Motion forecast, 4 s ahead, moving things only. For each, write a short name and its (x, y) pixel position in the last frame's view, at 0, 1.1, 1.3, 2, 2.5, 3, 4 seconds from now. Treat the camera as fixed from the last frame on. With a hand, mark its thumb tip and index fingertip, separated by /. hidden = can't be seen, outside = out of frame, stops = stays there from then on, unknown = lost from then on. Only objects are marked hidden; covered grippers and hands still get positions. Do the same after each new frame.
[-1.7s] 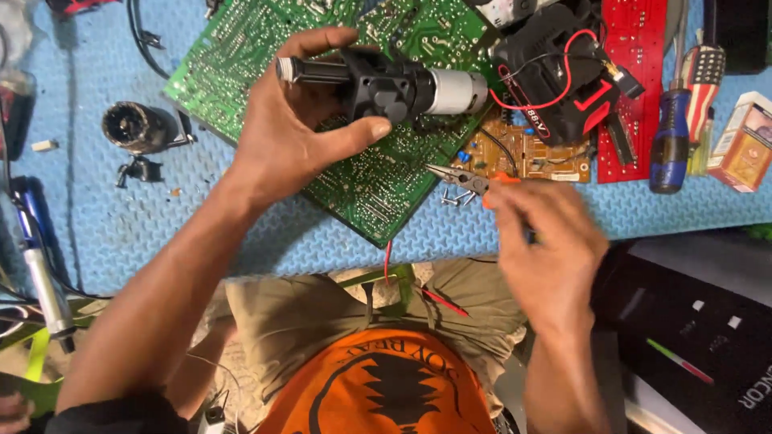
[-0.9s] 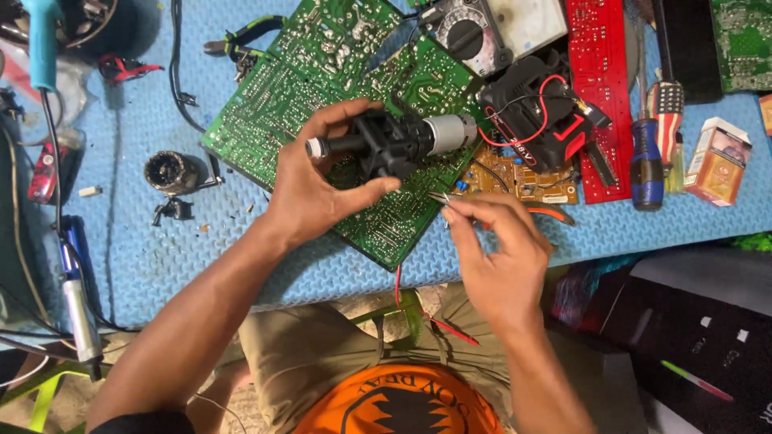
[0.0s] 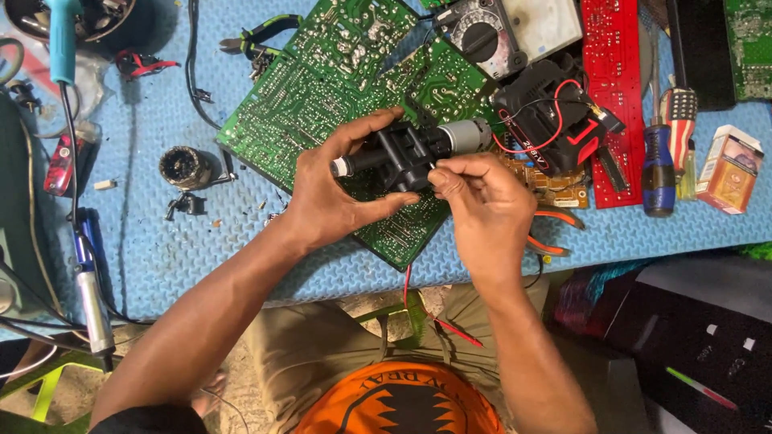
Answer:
long blue-handled screwdriver: (656, 130) (656, 130) (667, 128) (771, 233) (551, 288) (550, 288) (582, 281)
small silver screw: (432, 166) (430, 152) (431, 149) (426, 152) (423, 150) (424, 151) (428, 162)
left hand: (414, 202)/(384, 115) (412, 182)/(392, 107) (412, 180)/(395, 108) (405, 177)/(383, 110) (400, 184)/(376, 106) (403, 183)/(378, 109) (406, 193)/(383, 118)
right hand: (432, 173)/(440, 170) (651, 179)/(697, 169) (644, 184)/(687, 170) (769, 317)/(770, 309) (589, 366)/(618, 375) (589, 361)/(617, 367) (655, 337)/(702, 342)

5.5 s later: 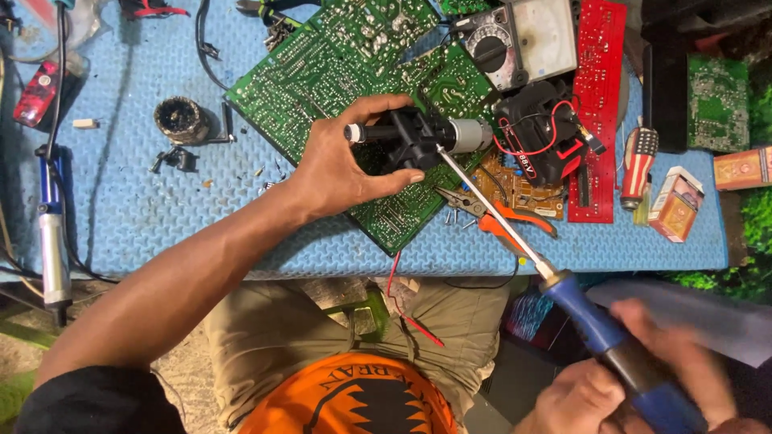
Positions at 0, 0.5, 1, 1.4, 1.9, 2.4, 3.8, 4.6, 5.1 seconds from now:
long blue-handled screwdriver: (555, 282) (549, 279) (541, 283) (541, 291) (540, 295) (540, 297) (530, 288) (539, 285) (539, 284)
left hand: (412, 178)/(402, 101) (413, 175)/(400, 100) (411, 177)/(397, 101) (412, 178)/(397, 102) (418, 188)/(406, 109) (420, 190)/(411, 121) (418, 183)/(404, 117) (419, 187)/(407, 123) (419, 186)/(409, 122)
right hand: (614, 345)/(610, 355) (600, 367)/(631, 339) (605, 376)/(638, 347) (558, 362)/(599, 359) (542, 379)/(570, 315) (564, 351)/(563, 313) (546, 342)/(552, 297) (572, 318)/(568, 289) (576, 317)/(561, 294)

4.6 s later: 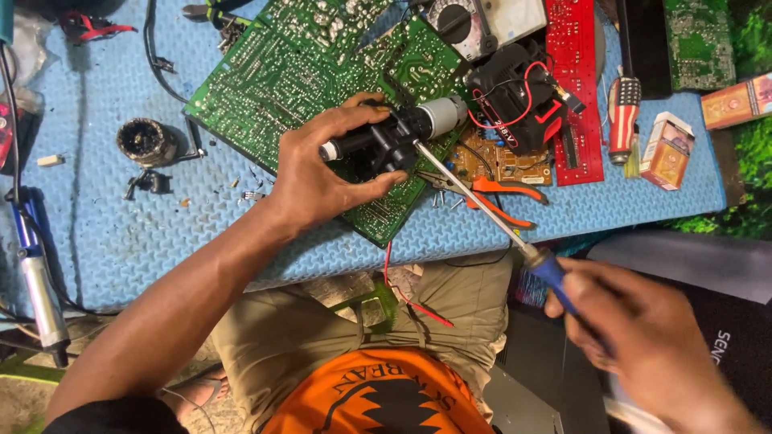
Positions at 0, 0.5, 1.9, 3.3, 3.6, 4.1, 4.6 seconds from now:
long blue-handled screwdriver: (537, 258) (537, 257) (544, 290) (503, 335) (492, 322) (487, 310) (487, 310)
small silver screw: hidden hidden hidden (416, 225) (387, 207) (378, 198) (383, 201)
left hand: (401, 176)/(378, 112) (401, 175)/(379, 110) (375, 148)/(352, 109) (412, 228)/(416, 212) (376, 206)/(382, 189) (368, 198)/(376, 181) (374, 196)/(376, 176)
right hand: (572, 287)/(566, 258) (576, 285)/(560, 263) (554, 327)/(554, 288) (505, 358)/(524, 338) (493, 344)/(510, 328) (491, 328)/(505, 318) (487, 335)/(499, 319)

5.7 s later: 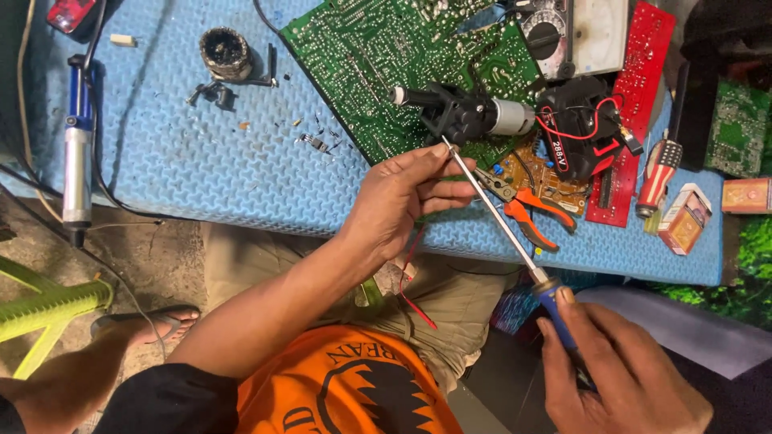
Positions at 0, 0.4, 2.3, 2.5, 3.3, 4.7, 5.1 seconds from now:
long blue-handled screwdriver: (544, 285) (570, 257) (559, 246) (558, 248) (553, 247) (577, 240) (563, 245)
left hand: (445, 154)/(463, 154) (439, 149)/(457, 158) (423, 106)/(414, 97) (422, 105)/(413, 94) (421, 100)/(415, 91) (417, 102)/(408, 98) (419, 98)/(410, 96)
right hand: (556, 308)/(565, 302) (590, 293)/(600, 267) (644, 336)/(694, 309) (598, 376)/(613, 379) (613, 339)/(771, 426) (633, 286)/(634, 246) (594, 324)/(586, 268)

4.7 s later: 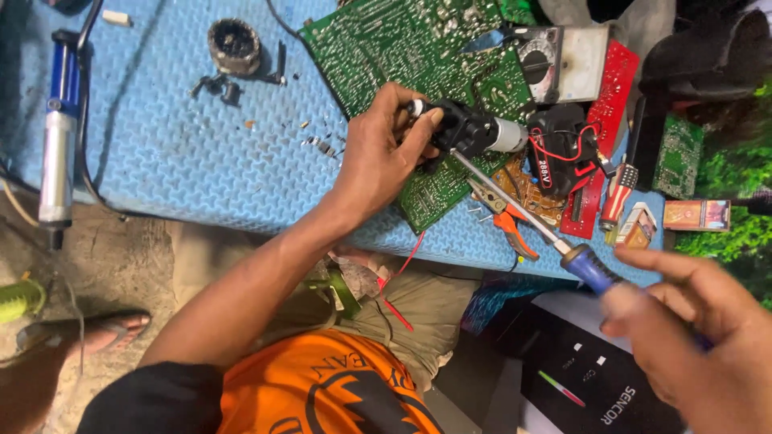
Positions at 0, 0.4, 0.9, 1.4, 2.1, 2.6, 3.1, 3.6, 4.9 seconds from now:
long blue-handled screwdriver: (573, 254) (561, 259) (562, 246) (571, 251) (555, 264) (562, 262) (575, 260) (594, 323) (592, 326)
left hand: (435, 120)/(425, 115) (437, 116)/(426, 113) (433, 115)/(424, 112) (437, 124)/(428, 120) (439, 123)/(430, 118) (437, 124)/(430, 118) (442, 126)/(434, 121) (453, 195)/(442, 179) (493, 210)/(496, 203)
right hand: (623, 296)/(621, 261) (587, 330)/(583, 280) (564, 321)/(584, 268) (606, 293)/(600, 260) (569, 336)/(571, 264) (568, 309)/(582, 261) (594, 299)/(594, 264) (607, 371)/(613, 334) (599, 362)/(612, 343)

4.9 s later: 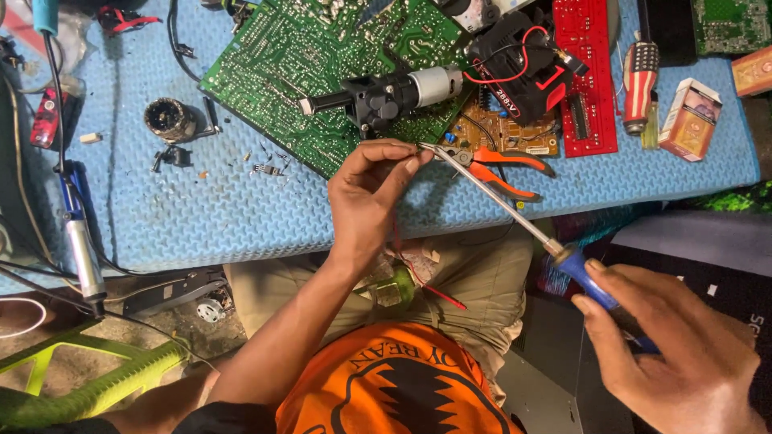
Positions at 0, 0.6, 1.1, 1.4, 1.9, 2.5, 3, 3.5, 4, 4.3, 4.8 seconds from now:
long blue-handled screwdriver: (564, 256) (533, 269) (529, 266) (524, 264) (512, 239) (504, 203) (477, 195) (498, 200) (497, 220) (494, 216) (490, 219)
small silver screw: (425, 146) (403, 153) (403, 148) (405, 146) (390, 126) (385, 122) (374, 118) (378, 120) (369, 122) (371, 120) (362, 120)
left hand: (416, 165)/(412, 157) (393, 156)/(400, 147) (396, 149)/(403, 141) (398, 146)/(407, 137) (391, 139)/(412, 133) (393, 134)/(415, 128) (375, 171)/(385, 148) (506, 226)/(486, 176) (494, 227)/(503, 203) (482, 231)/(497, 195) (471, 224)/(492, 202)
right hand: (584, 295)/(590, 270) (551, 308)/(558, 288) (545, 292)/(552, 283) (543, 288)/(534, 282) (556, 290)/(522, 261) (550, 269)/(530, 227) (513, 264)/(533, 238) (524, 284)/(582, 250) (516, 311)/(564, 253) (508, 319)/(576, 234) (521, 284)/(546, 241)

